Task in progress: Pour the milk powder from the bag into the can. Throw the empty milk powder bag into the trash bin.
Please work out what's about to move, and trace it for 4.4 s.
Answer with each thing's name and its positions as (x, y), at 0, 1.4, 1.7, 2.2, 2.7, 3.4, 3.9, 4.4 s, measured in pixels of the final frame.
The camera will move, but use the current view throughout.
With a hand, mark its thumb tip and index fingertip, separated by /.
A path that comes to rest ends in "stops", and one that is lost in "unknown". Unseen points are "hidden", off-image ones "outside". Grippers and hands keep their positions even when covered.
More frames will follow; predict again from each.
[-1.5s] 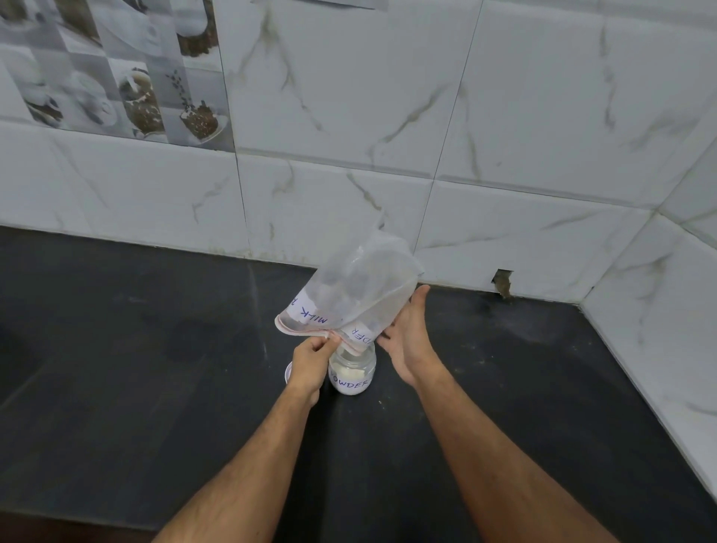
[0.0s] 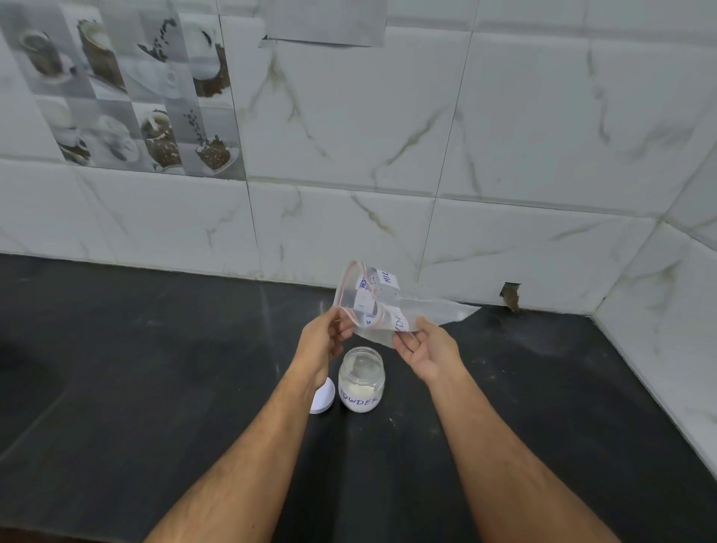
clear zip bag labeled milk powder: (392, 306) (441, 302) (456, 314) (458, 293) (451, 286) (444, 286) (452, 292) (476, 337)
left hand: (339, 309)/(354, 314) (402, 256)/(400, 262) (394, 247)/(397, 250) (406, 252)/(407, 278) (389, 249)/(382, 280) (396, 266)/(400, 258) (393, 281)/(400, 275) (420, 315)/(423, 324)
right hand: (413, 323)/(407, 318) (501, 272)/(498, 278) (525, 253)/(517, 261) (534, 242)/(506, 269) (533, 250)/(522, 283) (500, 293)/(498, 277) (510, 289)/(503, 280) (537, 297)/(526, 290)

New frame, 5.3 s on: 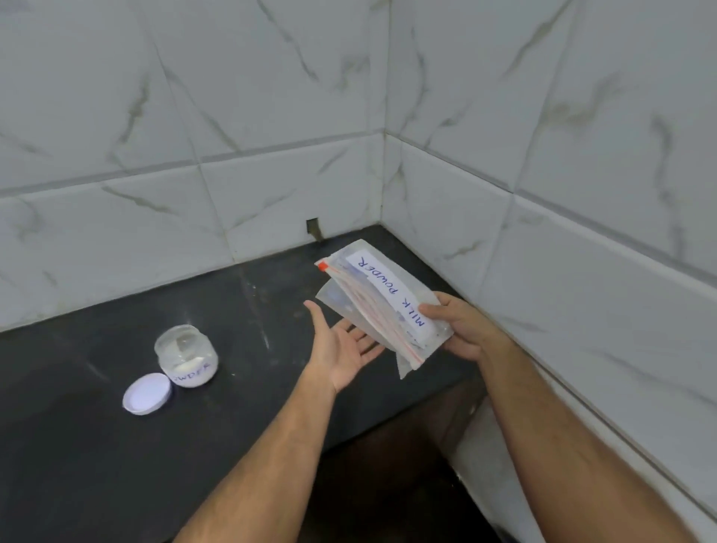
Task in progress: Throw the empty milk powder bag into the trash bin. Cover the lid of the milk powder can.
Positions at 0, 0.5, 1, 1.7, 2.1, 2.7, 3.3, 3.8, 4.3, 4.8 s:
clear zip bag labeled milk powder: (383, 302) (598, 492) outside outside outside outside outside hidden hidden hidden
left hand: (311, 298)/(368, 312) (538, 452)/(521, 422) outside outside outside outside outside/(501, 529) (400, 475)/(368, 418) (214, 388)/(200, 361) (187, 387)/(162, 365)
right hand: (412, 316)/(409, 307) (571, 455)/(569, 455) outside outside outside outside outside/(549, 535) (427, 455)/(433, 408) (265, 392)/(280, 349) (227, 386)/(240, 343)

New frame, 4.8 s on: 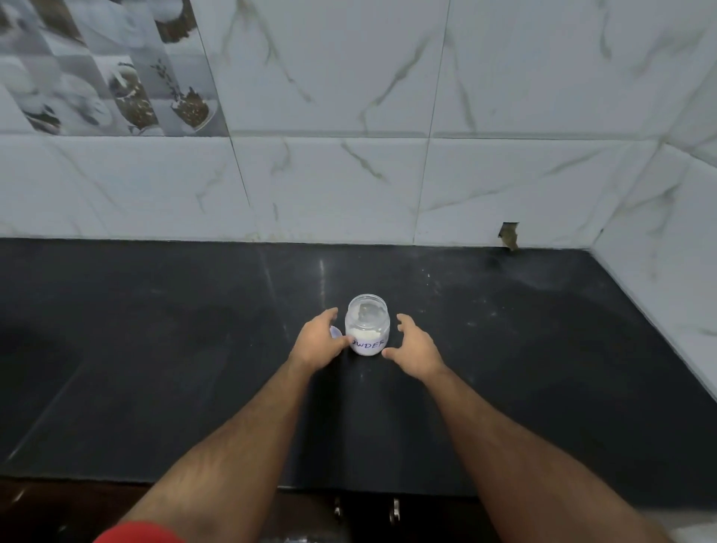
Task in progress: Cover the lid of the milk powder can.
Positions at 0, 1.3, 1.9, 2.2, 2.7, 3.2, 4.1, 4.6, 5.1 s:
clear labeled milk powder jar: (367, 326) (406, 317) (421, 310) (428, 301) (433, 287) (424, 291) (434, 284) (433, 282) (424, 282)
white round jar lid: (334, 334) (325, 341) (371, 287) (407, 249) (427, 250) (413, 260) (426, 253) (426, 251) (419, 249)
left hand: (352, 339)/(333, 310) (353, 348)/(329, 317) (387, 269)/(367, 269) (416, 228)/(401, 238) (439, 242)/(435, 234) (434, 244)/(444, 249) (420, 249)/(414, 241) (427, 243)/(405, 234) (446, 240)/(419, 229)
right hand: (383, 353)/(401, 315) (398, 343)/(420, 306) (408, 336)/(435, 300) (417, 324)/(436, 295) (430, 298)/(439, 278) (417, 303)/(436, 276) (423, 295)/(452, 267) (419, 293)/(453, 262) (411, 296)/(443, 263)

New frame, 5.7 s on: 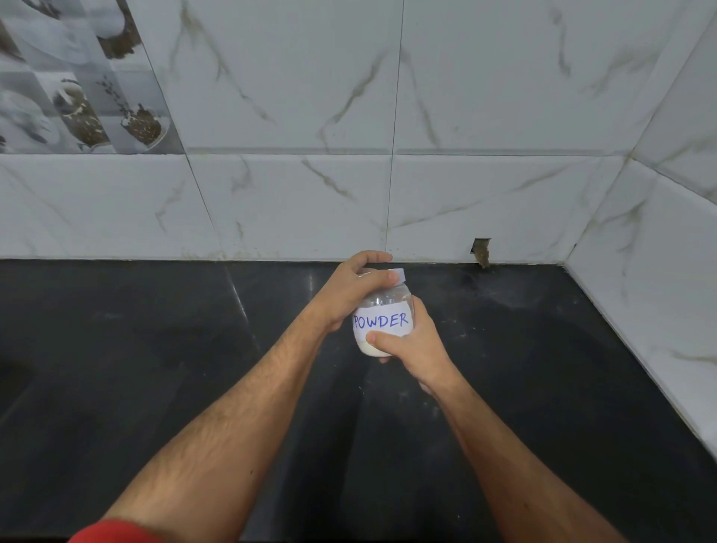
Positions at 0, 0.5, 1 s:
clear labeled milk powder jar: (382, 316) (391, 331) (383, 333)
white round jar lid: (383, 275) (387, 296) (381, 305)
left hand: (395, 279)/(393, 261) (366, 306)/(381, 312) (366, 313)/(366, 308)
right hand: (364, 340)/(389, 299) (379, 351)/(397, 319) (398, 355)/(396, 316)

